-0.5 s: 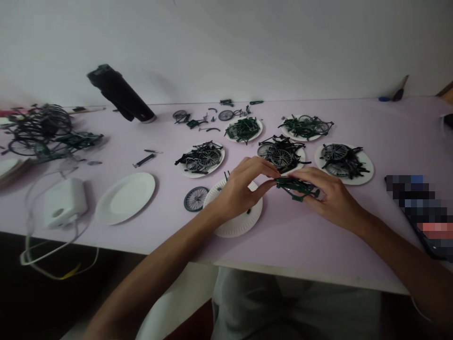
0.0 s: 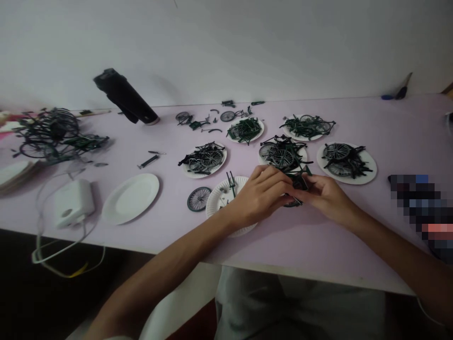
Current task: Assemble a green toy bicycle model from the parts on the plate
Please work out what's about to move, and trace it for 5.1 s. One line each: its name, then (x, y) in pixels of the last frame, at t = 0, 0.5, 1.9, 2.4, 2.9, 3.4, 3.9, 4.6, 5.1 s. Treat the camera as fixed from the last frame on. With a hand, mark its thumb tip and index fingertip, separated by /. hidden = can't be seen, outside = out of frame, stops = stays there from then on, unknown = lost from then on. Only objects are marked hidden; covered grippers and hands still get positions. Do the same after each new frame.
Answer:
green toy bicycle frame with rear wheel: (297, 186) (295, 188) (294, 185) (293, 190) (317, 179) (319, 174) (301, 186) (301, 182) (299, 197)
left hand: (294, 199)/(290, 195) (292, 195)/(289, 196) (242, 163)/(242, 166) (235, 175)/(230, 173) (229, 166)/(228, 166) (241, 205)/(245, 201) (247, 202)/(247, 199) (268, 164)/(269, 163) (266, 173)/(267, 172)
right hand: (292, 190)/(294, 189) (291, 195)/(290, 192) (296, 188)/(292, 175) (294, 194)/(289, 179) (317, 173)/(316, 169) (319, 166)/(321, 159) (300, 182)/(301, 167) (298, 184)/(303, 175) (296, 201)/(290, 191)

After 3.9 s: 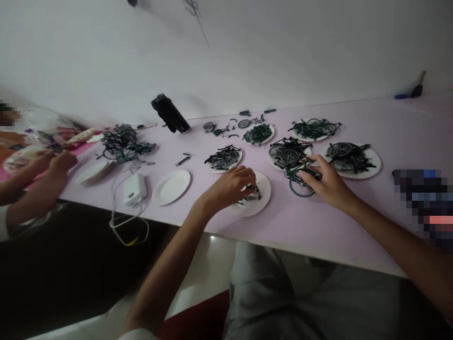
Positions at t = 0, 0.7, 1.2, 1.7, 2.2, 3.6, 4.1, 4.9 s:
green toy bicycle frame with rear wheel: (302, 177) (301, 173) (299, 185) (294, 189) (295, 191) (293, 196) (295, 202) (294, 204)
left hand: (256, 189)/(256, 188) (272, 158)/(273, 158) (270, 164)/(272, 164) (278, 179)/(281, 179) (280, 189)/(285, 186) (280, 196)/(283, 198) (281, 196)/(285, 199) (283, 197)/(285, 200)
right hand: (299, 172)/(302, 161) (298, 174)/(303, 167) (297, 189)/(291, 180) (296, 193)/(287, 178) (293, 194)/(284, 180) (294, 203)/(288, 185) (294, 196)/(297, 193) (294, 197)/(298, 193)

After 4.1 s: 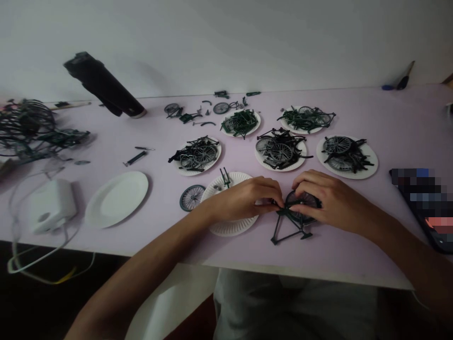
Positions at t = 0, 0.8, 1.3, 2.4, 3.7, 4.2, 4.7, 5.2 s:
left hand: (279, 209)/(284, 212) (281, 210)/(283, 213) (281, 213)/(286, 208) (277, 216)/(278, 211) (287, 203)/(291, 204) (288, 203)/(292, 205) (288, 204)/(289, 205) (287, 203)/(288, 205)

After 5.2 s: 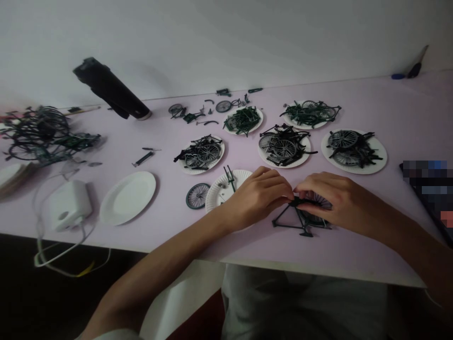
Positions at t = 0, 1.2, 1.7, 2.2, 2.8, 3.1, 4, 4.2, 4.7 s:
small black pedal crank with metal pin: hidden hidden hidden hidden (320, 178) (318, 176) (308, 175) stops
left hand: (292, 200)/(292, 201) (287, 203)/(292, 209) (269, 177)/(269, 178) (235, 182)/(235, 181) (248, 184)/(250, 183) (249, 178)/(255, 182) (293, 198)/(295, 200) stops
right hand: (302, 202)/(297, 198) (303, 201)/(296, 196) (300, 208)/(293, 195) (305, 194)/(300, 192) (318, 174)/(309, 171) (320, 175)/(311, 174) (308, 177)/(301, 178) (310, 177)/(302, 178) (311, 178)/(301, 174)

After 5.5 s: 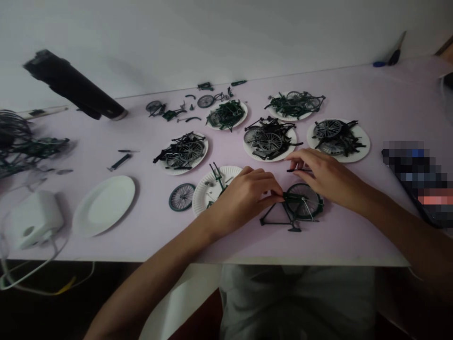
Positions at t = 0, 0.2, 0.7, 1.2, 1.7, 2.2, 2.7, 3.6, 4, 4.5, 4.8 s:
small black pedal crank with metal pin: (294, 170) (294, 170) (293, 171) (293, 171) (296, 163) (283, 188) (281, 192) hidden hidden hidden hidden
left hand: (280, 197)/(282, 199) (279, 198)/(281, 198) (278, 195)/(280, 195) (278, 196)/(280, 196) (278, 204)/(280, 195) (283, 208)/(288, 196) stops
right hand: (297, 171)/(285, 164) (297, 171)/(286, 165) (297, 172)/(286, 166) (297, 172)/(286, 166) (301, 168)/(291, 166) (289, 194)/(280, 192) (288, 196)/(279, 194) (285, 197)/(280, 193) (284, 195)/(266, 193) (285, 195)/(262, 189) (277, 198)/(273, 193)

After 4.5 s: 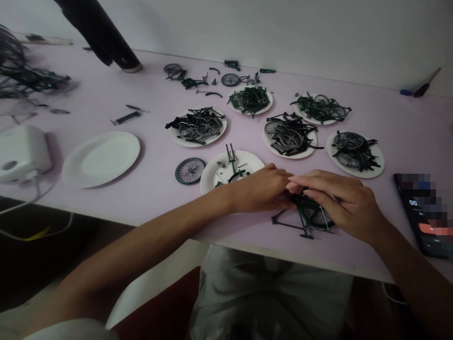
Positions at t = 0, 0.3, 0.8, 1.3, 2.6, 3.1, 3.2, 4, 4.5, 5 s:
left hand: (293, 206)/(291, 200) (294, 207)/(293, 199) (294, 205)/(295, 200) (295, 205)/(294, 200) (293, 207)/(293, 198) (293, 204)/(298, 198) (294, 197)/(300, 194) (306, 200)/(302, 190) (309, 201)/(304, 191) (310, 202)/(303, 190)
right hand: (306, 193)/(290, 182) (297, 195)/(298, 188) (294, 194)/(296, 192) (302, 195)/(298, 197) (308, 190)/(294, 186) (316, 156)/(317, 158) (322, 152)/(328, 156) (308, 180)/(312, 181) (303, 181)/(306, 180) (306, 177)/(307, 176)

